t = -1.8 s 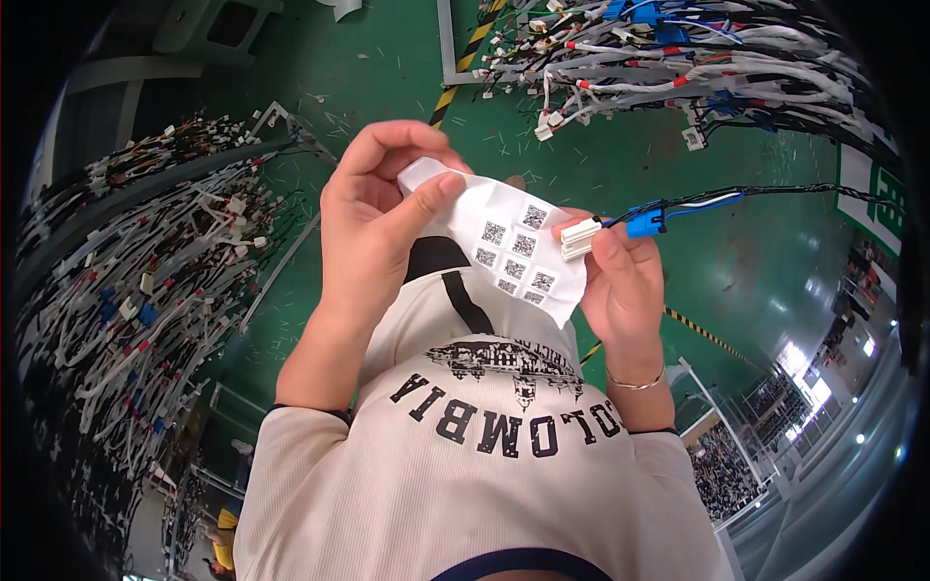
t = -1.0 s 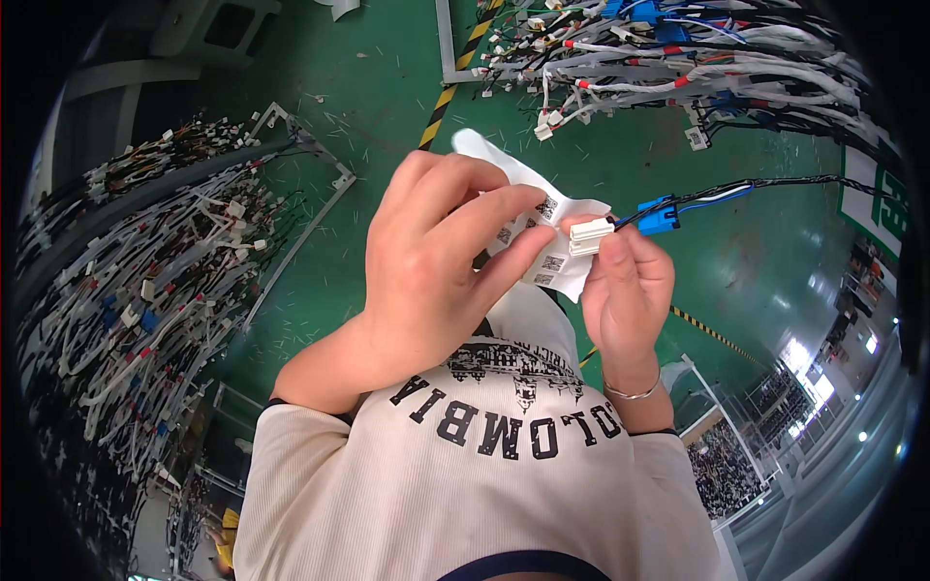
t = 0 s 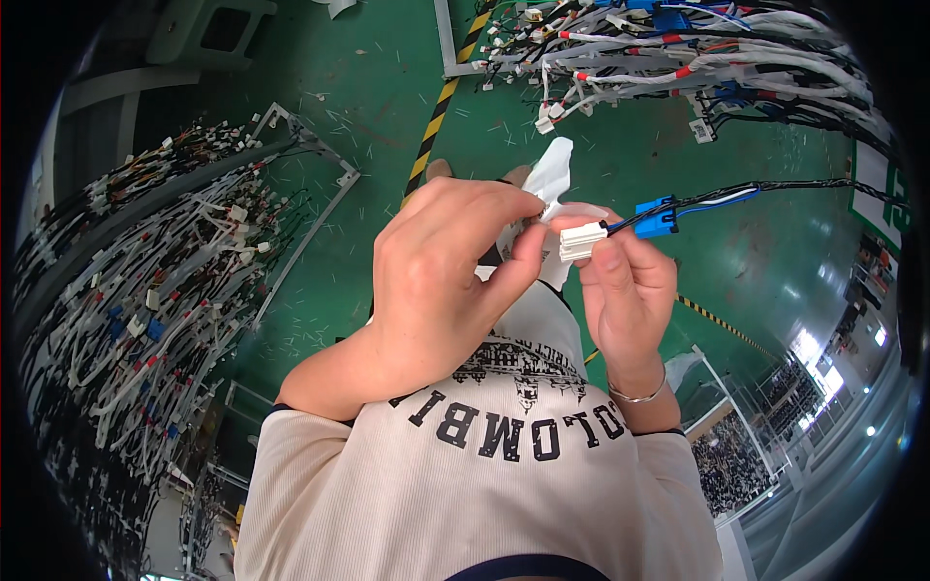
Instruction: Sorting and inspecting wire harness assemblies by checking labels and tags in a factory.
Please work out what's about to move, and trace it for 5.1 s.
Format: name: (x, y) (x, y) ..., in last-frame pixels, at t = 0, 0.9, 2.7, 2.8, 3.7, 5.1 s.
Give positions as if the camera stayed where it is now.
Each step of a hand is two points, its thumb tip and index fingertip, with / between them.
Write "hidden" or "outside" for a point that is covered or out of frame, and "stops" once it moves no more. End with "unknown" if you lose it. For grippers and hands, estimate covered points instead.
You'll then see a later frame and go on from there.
white QR label sheet: (549, 196) (541, 250) (545, 190) (545, 190) (568, 255) (493, 131)
black wire harness with white and blue connectors: (715, 195) (722, 191) (714, 159) (714, 160) (727, 148) hidden
left hand: (526, 232)/(531, 206) (495, 205)/(496, 187) (540, 231)/(565, 204) (541, 231)/(564, 206) (550, 209)/(560, 175) (566, 209)/(575, 180)
right hand: (604, 240)/(565, 223) (616, 229)/(573, 224) (599, 203)/(594, 220) (599, 205)/(593, 222) (606, 197)/(589, 219) (600, 191)/(579, 167)

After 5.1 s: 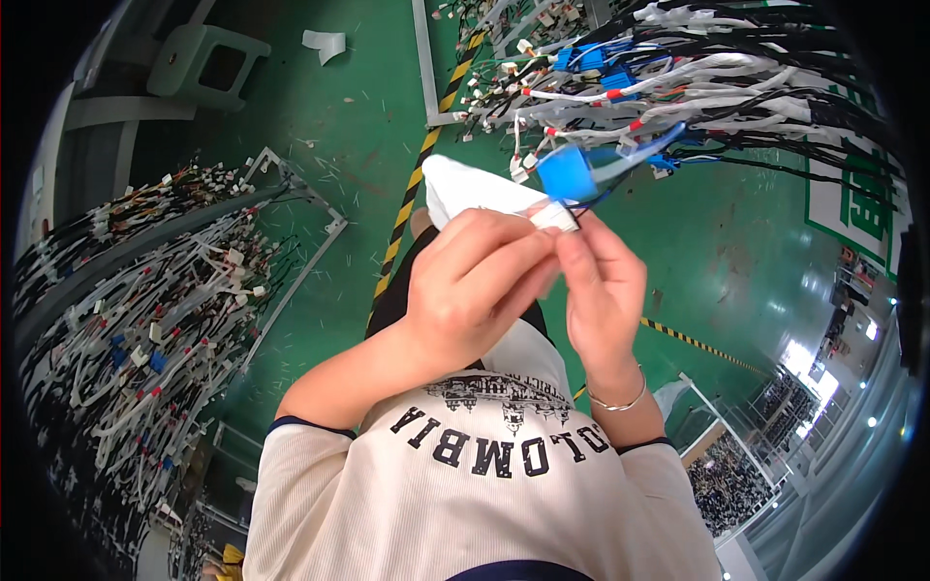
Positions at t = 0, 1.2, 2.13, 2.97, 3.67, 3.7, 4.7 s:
white QR label sheet: (472, 192) (519, 226) (527, 246) (494, 213) (496, 202) (496, 201) (590, 225)
black wire harness with white and blue connectors: (639, 157) (642, 189) (654, 199) (661, 189) (646, 166) (646, 165) (724, 199)
QR code sticker: hidden (500, 248) (516, 263) (549, 248) (547, 236) (547, 236) (631, 226)
left hand: (535, 257)/(541, 233) (502, 249)/(500, 231) (509, 268)/(509, 252) (518, 262)/(536, 251) (520, 263)/(530, 238) (520, 262)/(530, 237) (519, 128)/(538, 98)
right hand: (564, 239)/(546, 220) (567, 252)/(539, 238) (581, 260)/(547, 238) (556, 275)/(545, 256) (551, 264)/(544, 240) (551, 263)/(544, 239) (637, 230)/(625, 221)

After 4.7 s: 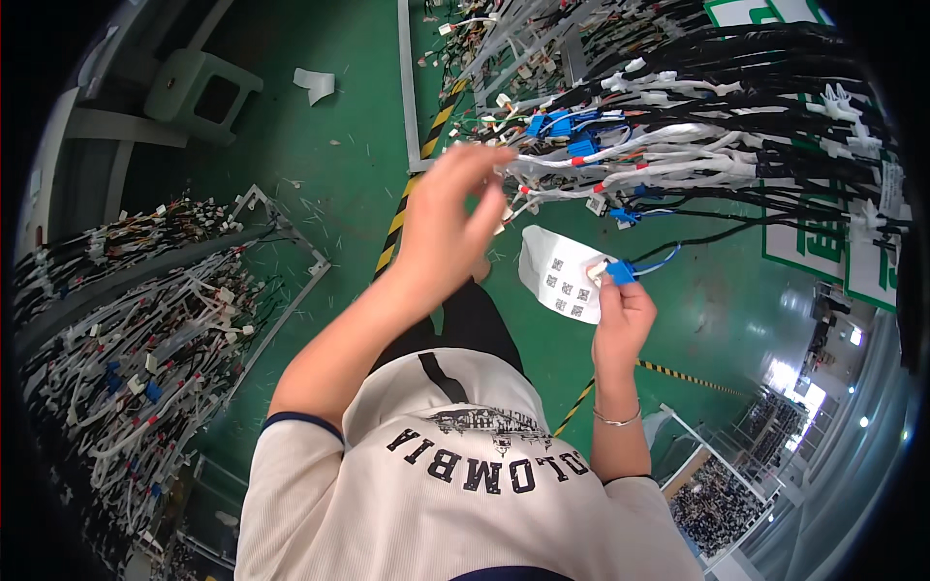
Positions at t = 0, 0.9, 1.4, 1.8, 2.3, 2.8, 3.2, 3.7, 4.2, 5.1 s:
white QR label sheet: (559, 273) (523, 282) (505, 226) (513, 277) (440, 234) (480, 285) (492, 297) (476, 288) (464, 292) (462, 285)
black wire harness with white and blue connectors: (680, 244) (681, 208) hidden hidden hidden hidden hidden hidden hidden hidden
black wire harness with white and blue connectors: hidden (582, 162) (606, 205) (613, 226) (637, 273) (635, 258) (635, 249) (643, 252) (633, 290) (625, 289)
QR code sticker: hidden hidden hidden hidden hidden (462, 266) (475, 282) (493, 303) (513, 326) (508, 322)
left hand: (493, 190)/(511, 162) (479, 148)/(495, 139) (512, 299)/(515, 262) (513, 214)/(514, 190) (488, 319)/(486, 291) (462, 304)/(452, 273) (462, 309)/(463, 292) (434, 286)/(434, 280) (486, 340)/(491, 332) (491, 346)/(495, 322)
right hand: (603, 275)/(592, 268) (552, 282)/(544, 270) (555, 253)/(538, 233) (566, 264)/(540, 257) (505, 296)/(489, 260) (529, 299)/(507, 285) (541, 301)/(516, 291) (551, 300)/(524, 285) (520, 348)/(496, 306) (506, 343)/(484, 302)

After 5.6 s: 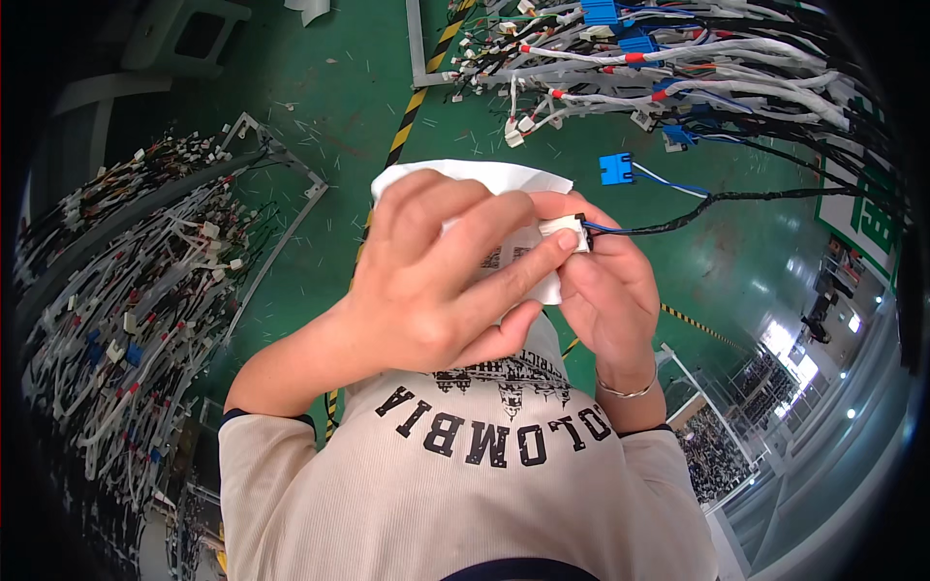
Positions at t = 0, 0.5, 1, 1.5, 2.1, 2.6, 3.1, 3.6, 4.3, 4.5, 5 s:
white QR label sheet: (494, 186) (526, 174) (488, 170) (531, 192) (542, 248) (517, 261) (526, 258) (497, 331) stops
black wire harness with white and blue connectors: (709, 199) (735, 205) (696, 106) hidden hidden hidden hidden hidden hidden hidden hidden
black wire harness with white and blue connectors: hidden hidden hidden hidden hidden (649, 0) (617, 64) (530, 108) (497, 92) (496, 96) (571, 84)
QR code sticker: (564, 235) (610, 209) hidden hidden hidden hidden hidden hidden hidden hidden hidden
QR code sticker: hidden hidden (483, 182) (478, 196) hidden hidden (434, 201) (473, 222) (476, 222) (477, 224) (496, 208)
left hand: (521, 298)/(564, 229) (509, 199)/(471, 153) (457, 179)/(391, 115) (472, 214)/(470, 194) (489, 54)/(495, 53) (515, 18)/(530, 25) (448, 223)/(437, 200) (461, 246)/(458, 216) (456, 250)/(458, 221) (450, 254)/(459, 225) (444, 262)/(499, 212)
right hand: (575, 253)/(540, 207) (583, 215)/(596, 169) (517, 210)/(512, 167) (511, 222)/(520, 185) (590, 220)/(580, 199) (580, 167)/(541, 146) (507, 200)/(500, 138) (482, 264)/(484, 194) (481, 260)/(483, 189) (484, 264)/(482, 193) (503, 243)/(494, 168)

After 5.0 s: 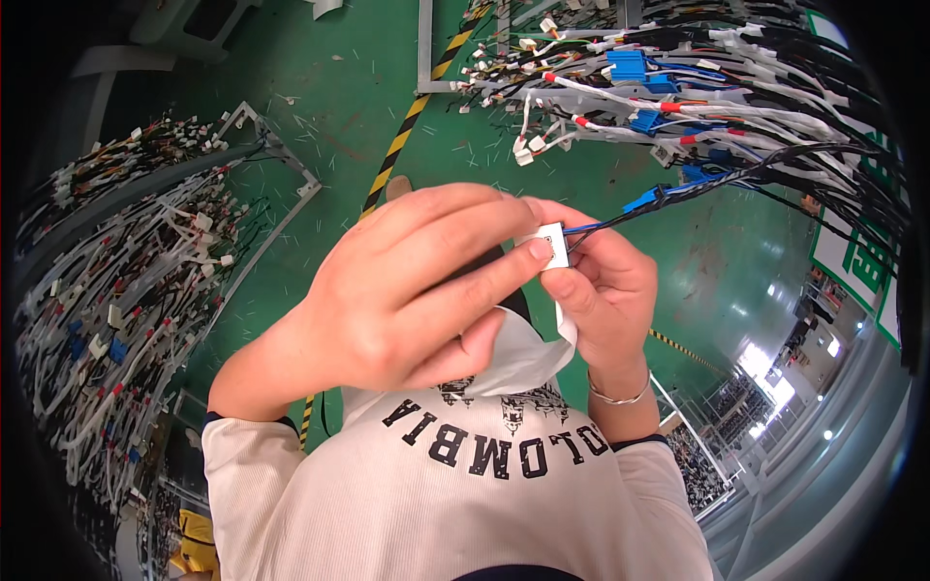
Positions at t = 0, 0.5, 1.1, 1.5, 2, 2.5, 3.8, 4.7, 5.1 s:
white QR label sheet: (523, 360) (584, 348) (590, 309) (543, 341) (532, 292) (469, 233) (517, 239) (509, 276) (494, 269)
black wire harness with white and blue connectors: (712, 186) (760, 279) (756, 236) (710, 112) hidden hidden hidden hidden hidden
black wire harness with white and blue connectors: hidden hidden (707, 153) (669, 142) (665, 146) (676, 185) (687, 209) (688, 210) (671, 194)
QR code sticker: (548, 245) (605, 282) (635, 237) (586, 91) (586, 91) hidden hidden hidden hidden
QR code sticker: hidden hidden hidden hidden hidden hidden hidden (508, 250) (561, 317)
left hand: (473, 288)/(538, 244) (573, 83)/(596, 50) (571, 135)/(595, 96) (517, 185)/(522, 136) (495, 299)/(479, 233) (423, 247)/(426, 219) (488, 246)/(496, 230) (490, 248)/(490, 231) (504, 315)/(531, 310)
right hand: (535, 274)/(529, 197) (606, 280)/(598, 258) (641, 237)/(630, 213) (544, 259)/(538, 212) (551, 208)/(526, 172) (593, 254)/(535, 232) (538, 291)/(530, 247) (555, 294)/(535, 245) (594, 310)/(524, 262)

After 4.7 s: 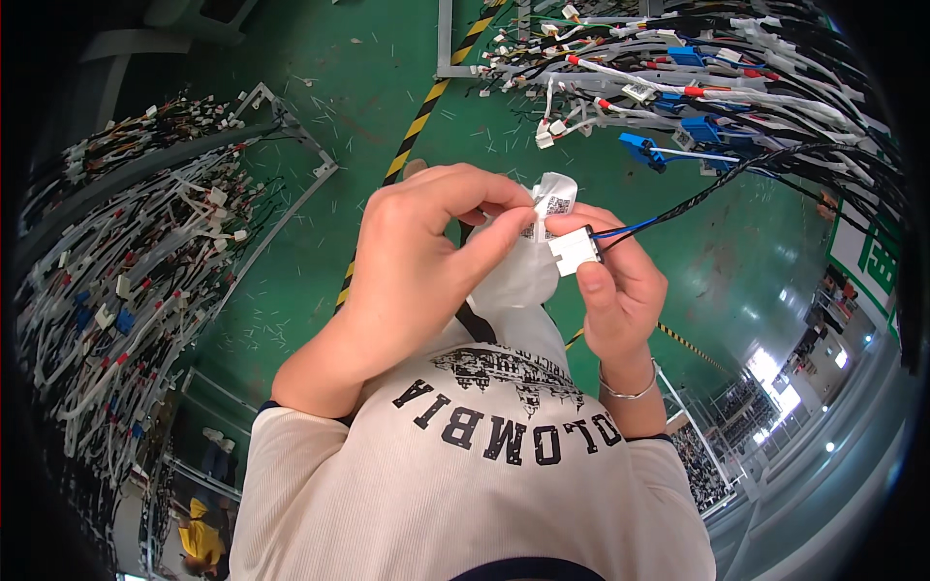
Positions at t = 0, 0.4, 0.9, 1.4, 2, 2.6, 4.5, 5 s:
white QR label sheet: (530, 247) (516, 238) (517, 233) (511, 222) (529, 199) (543, 241) (553, 155) (563, 152)
black wire harness with white and blue connectors: (712, 189) (696, 171) (700, 182) (700, 177) (696, 160) (720, 145) hidden hidden
QR code sticker: (530, 221) (584, 289) (578, 270) (578, 260) (593, 238) hidden hidden hidden
left hand: (513, 219)/(513, 202) (525, 285)/(556, 276) (544, 268)/(558, 266) (541, 269)/(558, 256) (559, 287)/(582, 237) (534, 228)/(485, 134) (523, 164)/(528, 141) (537, 145)/(539, 130)
right hand: (577, 267)/(558, 217) (618, 283)/(547, 234) (602, 312)/(544, 237) (594, 295)/(545, 224) (606, 266)/(557, 216) (628, 209)/(590, 200) (552, 181)/(556, 160) (559, 162)/(566, 144)

